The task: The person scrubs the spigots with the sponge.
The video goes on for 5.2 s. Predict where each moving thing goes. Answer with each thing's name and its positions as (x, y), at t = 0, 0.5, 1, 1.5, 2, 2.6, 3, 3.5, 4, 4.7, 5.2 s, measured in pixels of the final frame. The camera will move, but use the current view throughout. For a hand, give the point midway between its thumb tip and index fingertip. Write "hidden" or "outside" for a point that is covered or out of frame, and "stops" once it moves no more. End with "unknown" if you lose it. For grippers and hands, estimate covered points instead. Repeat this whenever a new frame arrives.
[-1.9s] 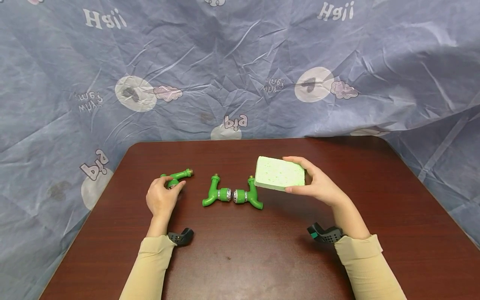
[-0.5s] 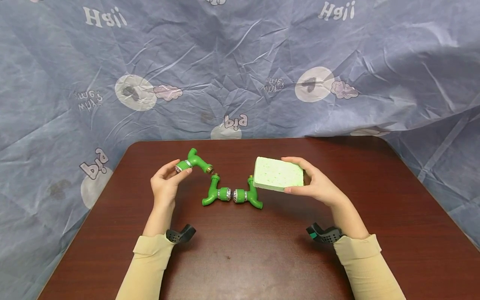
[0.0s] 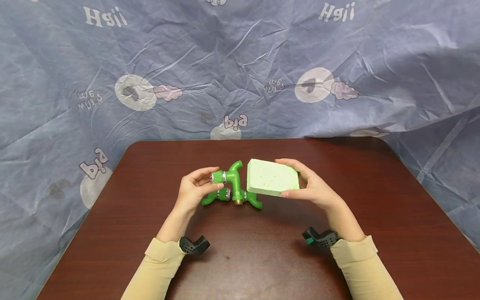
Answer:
green spigot: (233, 178) (242, 190) (238, 176) (244, 186) (235, 173) (239, 179) (239, 179) (239, 181) (242, 184) (235, 186) (240, 180)
pale green sponge: (272, 178) (257, 185) (257, 196) (260, 183) (259, 196) (271, 180) (271, 180) (269, 181) (271, 175) (262, 186) (273, 175)
left hand: (224, 177) (235, 185) (231, 181) (236, 184) (228, 176) (231, 180) (232, 181) (234, 183) (236, 186) (239, 187) (233, 181)
right hand: (284, 179) (269, 185) (269, 192) (273, 184) (274, 194) (284, 180) (283, 181) (281, 181) (283, 177) (275, 185) (286, 176)

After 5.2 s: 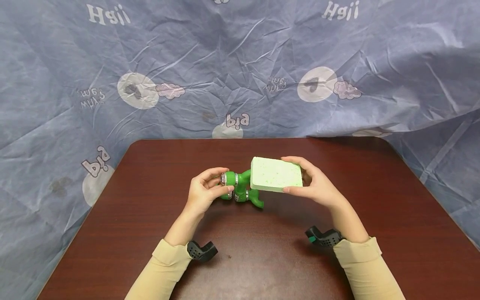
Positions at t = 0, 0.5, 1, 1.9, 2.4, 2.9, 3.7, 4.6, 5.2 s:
pale green sponge: (276, 174) (276, 176) (274, 180) (279, 171) (278, 175) (275, 179) (275, 179) (278, 172) (268, 184)
left hand: (235, 180) (233, 176) (233, 176) (235, 180) (237, 184) (236, 182) (235, 181) (235, 176) (243, 186)
right hand: (289, 176) (289, 177) (287, 180) (292, 173) (291, 176) (286, 179) (287, 178) (289, 176) (282, 183)

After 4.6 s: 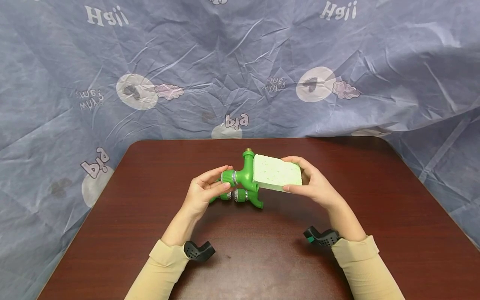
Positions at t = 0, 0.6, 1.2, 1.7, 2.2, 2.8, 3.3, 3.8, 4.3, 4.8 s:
green spigot: (244, 176) (248, 182) (249, 182) (250, 190) (247, 186) (247, 188) (241, 183) (242, 179) stops
pale green sponge: (277, 172) (267, 184) (264, 188) (270, 176) (272, 171) (269, 174) (277, 170) (274, 174) (269, 177) (268, 175)
left hand: (233, 177) (242, 186) (242, 187) (244, 188) (240, 186) (241, 185) (235, 179) (235, 176) (238, 182) (239, 181)
right hand: (288, 176) (280, 183) (276, 188) (284, 176) (286, 172) (282, 176) (290, 172) (286, 175) (282, 178) (282, 177)

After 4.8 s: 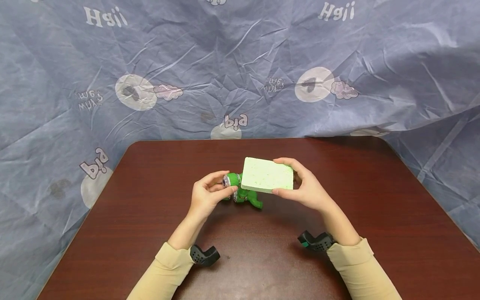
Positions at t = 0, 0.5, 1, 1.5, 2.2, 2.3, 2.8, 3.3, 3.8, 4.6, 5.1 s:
green spigot: (239, 179) (240, 178) (238, 180) (240, 174) (242, 177) (242, 177) (239, 176) (229, 176) (228, 177) (234, 175) (242, 181)
pale green sponge: (267, 175) (265, 185) (264, 184) (275, 179) (276, 178) (276, 178) (275, 176) (277, 173) (269, 185) (267, 185) (265, 201)
left hand: (238, 181) (238, 182) (239, 184) (232, 176) (234, 175) (235, 177) (232, 178) (228, 176) (229, 178) (234, 179) (242, 182)
right hand: (281, 177) (278, 184) (277, 182) (287, 178) (287, 177) (287, 176) (288, 176) (289, 173) (282, 184) (280, 185) (278, 197)

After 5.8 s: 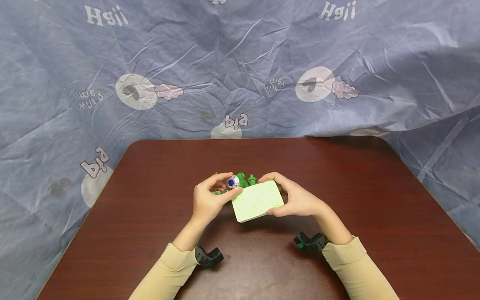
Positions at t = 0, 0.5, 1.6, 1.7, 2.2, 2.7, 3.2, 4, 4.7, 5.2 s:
green spigot: (239, 181) (237, 180) (233, 182) (234, 183) (236, 190) (243, 208) (244, 213) (245, 215) (241, 196) (241, 193)
pale green sponge: (257, 201) (256, 202) (259, 199) (258, 201) (269, 193) (266, 192) (265, 195) (263, 195) (271, 188) (271, 187)
left hand: (242, 183) (240, 181) (240, 182) (240, 182) (238, 181) (248, 188) (249, 189) (250, 190) (246, 185) (242, 182)
right hand: (269, 198) (269, 198) (270, 197) (269, 198) (282, 191) (280, 190) (280, 191) (278, 192) (284, 187) (284, 185)

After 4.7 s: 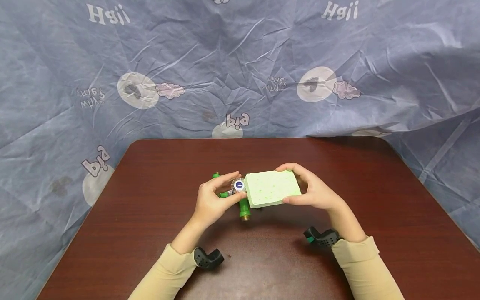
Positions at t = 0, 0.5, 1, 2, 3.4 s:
green spigot: (242, 196) (243, 193) (243, 195) (222, 173) (193, 177)
pale green sponge: (272, 188) (272, 187) (271, 183) (281, 174) (292, 174)
left hand: (247, 185) (244, 182) (245, 185) (218, 171) (186, 174)
right hand: (286, 187) (286, 185) (285, 182) (294, 175) (306, 175)

